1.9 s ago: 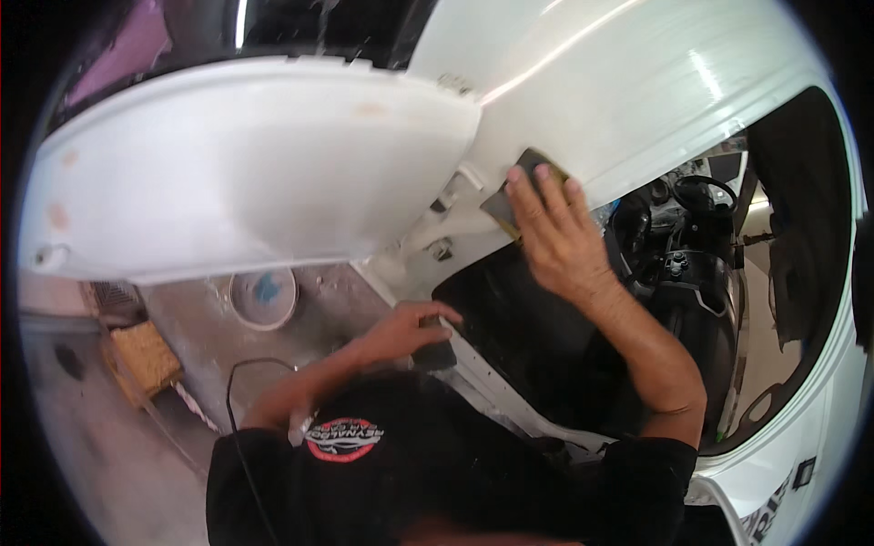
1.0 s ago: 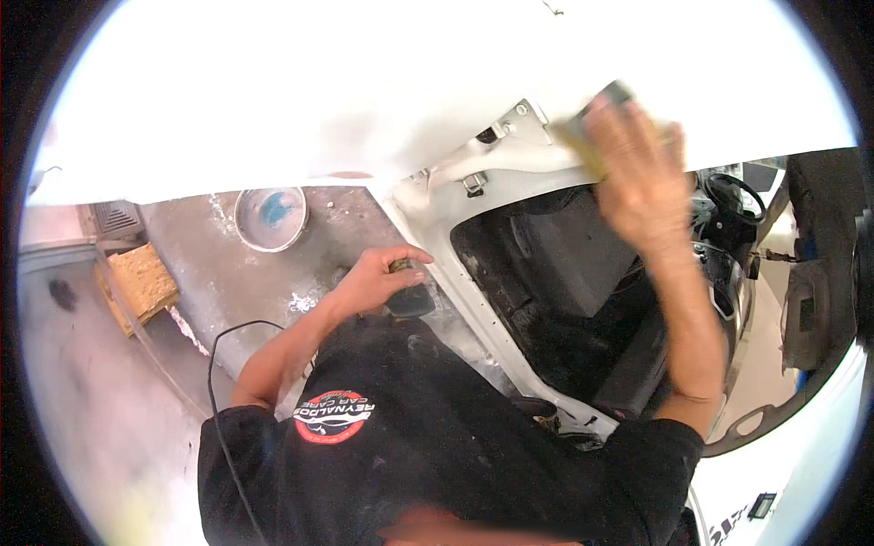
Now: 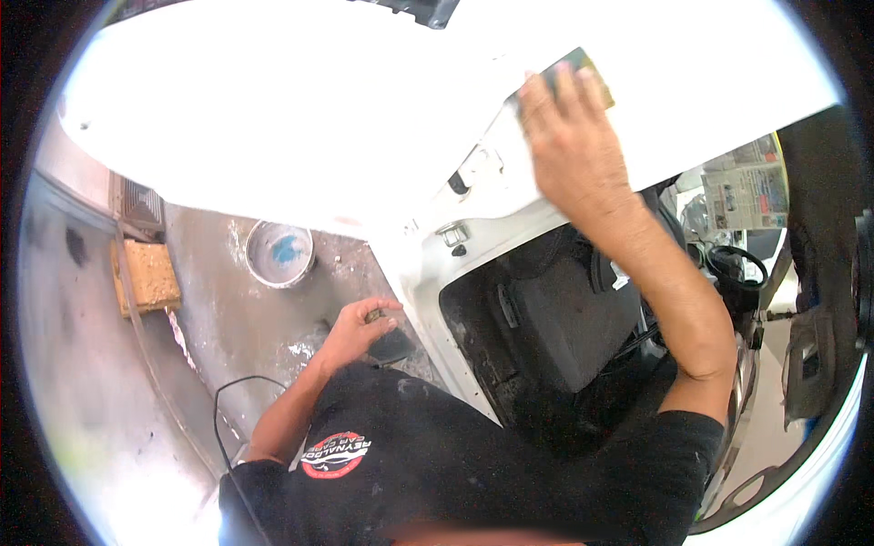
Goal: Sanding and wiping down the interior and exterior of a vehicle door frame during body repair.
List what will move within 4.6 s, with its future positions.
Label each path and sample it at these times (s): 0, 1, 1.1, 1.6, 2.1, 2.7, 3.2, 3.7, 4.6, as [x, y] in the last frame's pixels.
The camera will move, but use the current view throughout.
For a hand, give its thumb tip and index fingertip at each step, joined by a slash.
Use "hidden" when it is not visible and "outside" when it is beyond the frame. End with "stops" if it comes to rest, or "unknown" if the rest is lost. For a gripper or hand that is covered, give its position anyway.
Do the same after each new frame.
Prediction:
yellow-backed folded sandpaper: [567, 85] outside hidden hidden hidden hidden hidden hidden hidden
dark gray sandpaper: [389, 341] [225, 270] [229, 265] [225, 260] [175, 224] [163, 179] [169, 180] [173, 175] hidden
left hand: [396, 325]/[402, 312] [225, 255]/[234, 241] [228, 252]/[238, 237] [221, 238]/[227, 224] [165, 205]/[172, 187] [163, 164]/[178, 156] [170, 170]/[186, 160] [169, 183]/[186, 164] [166, 191]/[185, 174]
right hand: [566, 117]/[550, 80] outside unknown

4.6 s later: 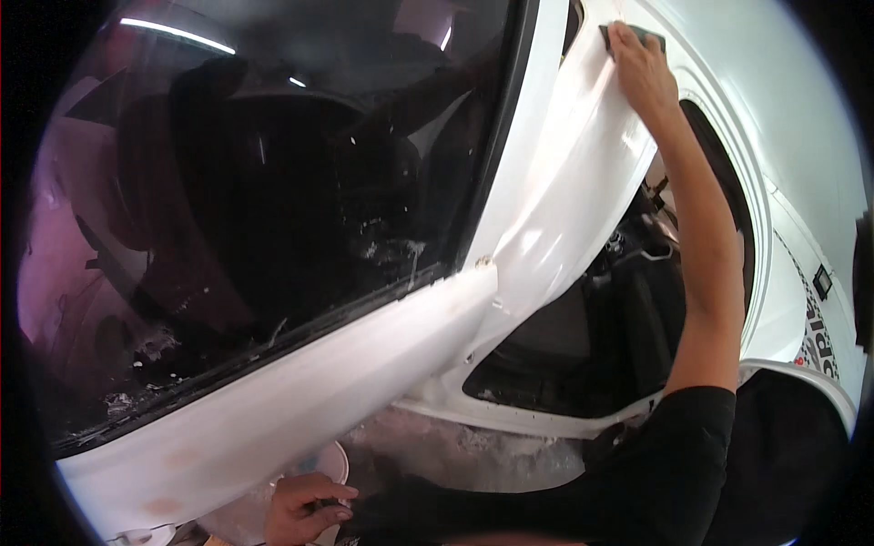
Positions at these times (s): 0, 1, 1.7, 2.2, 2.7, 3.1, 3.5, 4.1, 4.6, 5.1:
yellow-backed folded sandpaper: [632, 40] hidden [712, 60] [672, 124] [515, 314] [348, 465] [234, 521] [223, 481] [221, 487] hidden
dark gray sandpaper: hidden hidden hidden hidden [409, 500] hidden hidden hidden hidden [74, 403]
white vehicle door: [287, 382] [287, 382] [287, 382] [287, 382] [287, 382] [287, 382] [287, 382] [287, 382] [242, 294] [309, 534]
left hand: [359, 519]/[351, 496] [402, 462]/[395, 435] [391, 460]/[390, 434] [453, 437]/[454, 405] [397, 511]/[381, 492] unknown
right hand: [628, 53]/[619, 28] outside [699, 47]/[709, 49] [724, 92]/[725, 93] [641, 194]/[635, 181] [345, 459]/[323, 458] [235, 518]/[223, 513] [216, 471]/[213, 458] [216, 484]/[219, 469] [179, 514]/[182, 504]

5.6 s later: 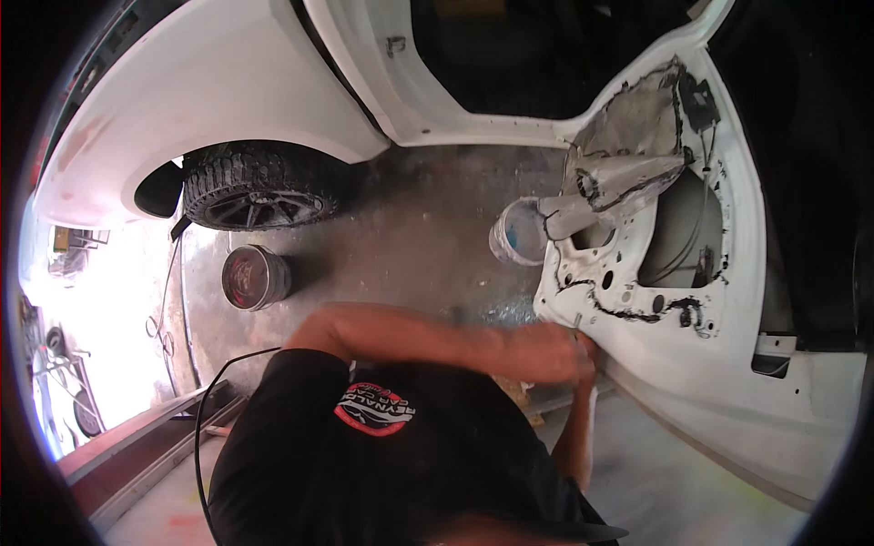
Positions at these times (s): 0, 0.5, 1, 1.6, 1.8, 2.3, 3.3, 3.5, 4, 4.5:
yellow-backed folded sandpaper: hidden hidden [507, 351] [495, 239] [498, 229] [483, 230] hidden hidden [506, 193] [528, 210]
dark gray sandpaper: [404, 257] [366, 211] [401, 175] [442, 185] [461, 186] [501, 195] hidden hidden hidden hidden
blue cloth: [512, 239] [512, 239] [512, 239] [512, 239] [512, 239] [512, 239] [472, 258] [485, 256] [493, 221] [568, 139]
white vehicle door: [696, 246] [686, 242] [644, 279] stops
left hand: [564, 379]/[575, 369] [377, 208]/[386, 202] [402, 171]/[412, 169] [439, 179]/[449, 176] [456, 181]/[461, 179] [496, 194]/[502, 191] [478, 230]/[488, 224] [490, 213]/[492, 213] [507, 183]/[509, 192] [564, 134]/[569, 130]
right hand: [570, 343]/[575, 332] [591, 347]/[595, 339] [524, 344]/[528, 344] [495, 239]/[498, 239] [502, 229]/[504, 228] [480, 235]/[487, 233] [478, 234]/[480, 234] [481, 241]/[485, 243] [509, 195]/[511, 193] [530, 207]/[534, 210]

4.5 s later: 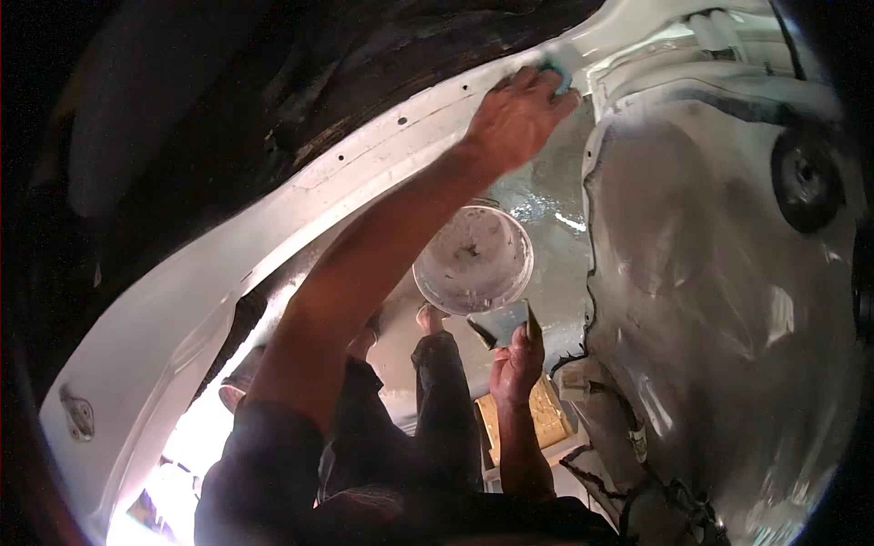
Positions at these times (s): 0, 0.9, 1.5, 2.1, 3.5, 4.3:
yellow-backed folded sandpaper: [516, 328] [501, 113] [497, 111] [461, 124] [494, 104] [466, 115]
blue cloth: [553, 74] [325, 194] [313, 197] [308, 198] [311, 196] [318, 293]
left hand: [556, 119]/[568, 100] [328, 224]/[333, 195] [328, 220]/[334, 196] [332, 219]/[338, 193] [325, 234]/[337, 207] [323, 308]/[332, 294]
right hand: [518, 328]/[528, 311] [481, 136]/[486, 96] [506, 122]/[516, 88] [480, 134]/[484, 98] [482, 130]/[480, 92] [440, 159]/[424, 117]

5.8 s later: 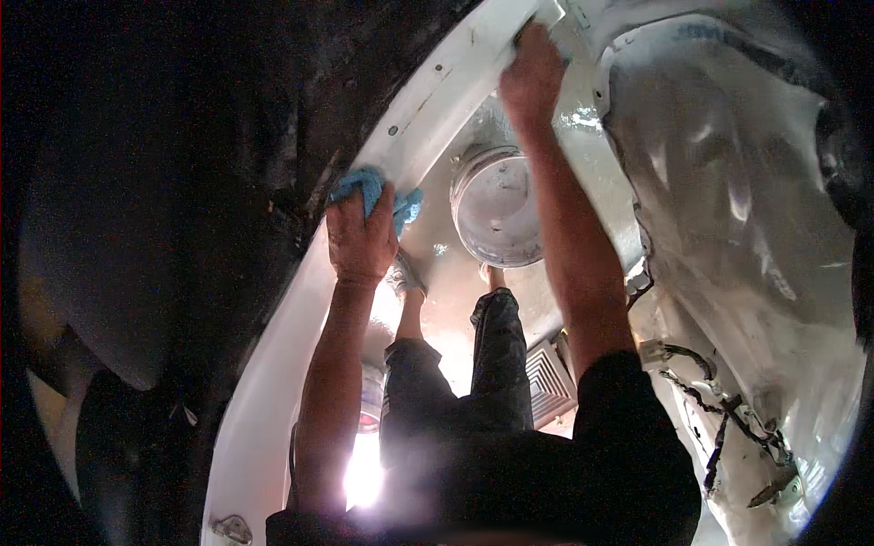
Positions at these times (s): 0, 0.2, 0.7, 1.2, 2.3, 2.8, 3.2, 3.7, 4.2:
yellow-backed folded sandpaper: [530, 41] [544, 34] [519, 60] [469, 133] [412, 214] [328, 320] [341, 267] [327, 302] [330, 298]
blue cloth: [374, 195] [377, 197] [374, 194] [367, 191] [352, 361] [371, 371] [375, 380] stops
left hand: [386, 215]/[388, 186] [387, 217]/[390, 189] [390, 215]/[391, 187] [405, 209]/[391, 183] [370, 377]/[370, 363] [382, 383]/[382, 369] [387, 390]/[387, 376] [381, 389]/[383, 375] [378, 385]/[382, 370]
right hand: [518, 60]/[519, 34] [531, 52]/[536, 26] [501, 89]/[510, 54] [470, 142]/[469, 107] [406, 234]/[380, 220] [347, 334]/[315, 328] [350, 285]/[318, 270] [330, 311]/[322, 290] [330, 305]/[324, 280]

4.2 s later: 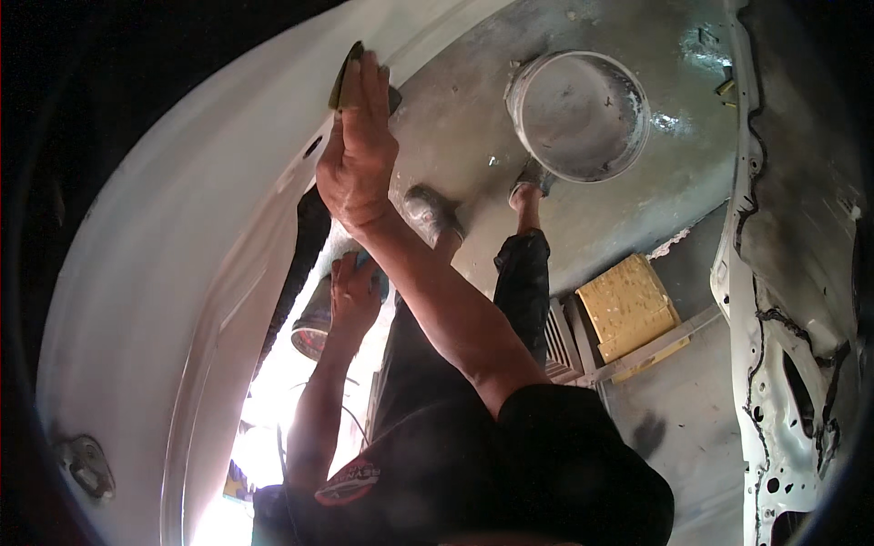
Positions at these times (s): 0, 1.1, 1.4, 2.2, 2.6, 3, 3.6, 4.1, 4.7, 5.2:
yellow-backed folded sandpaper: [359, 82] outside outside [611, 1] [478, 25] [488, 27] [490, 21] [487, 14] [482, 12] [496, 63]
dark gray sandpaper: hidden hidden hidden hidden hidden hidden [556, 132] [576, 113] [599, 88] [529, 103]
blue cloth: [369, 270] outside outside outside outside outside outside outside outside [470, 47]
left hand: [374, 281]/[384, 260] [422, 27]/outside [435, 20]/outside [445, 23]/outside [458, 35]/[464, 6] [442, 39]/[446, 22] [430, 41]/[434, 13] [446, 31]/[443, 7] [444, 28]/[451, 9] [471, 80]/[483, 65]
right hand: [353, 96]/[363, 49] outside [491, 18]/outside [594, 14]/outside [495, 39]/[495, 19] [561, 105]/[571, 86] [556, 131]/[556, 126] [595, 118]/[606, 89] [608, 104]/[622, 57] [572, 113]/[532, 71]

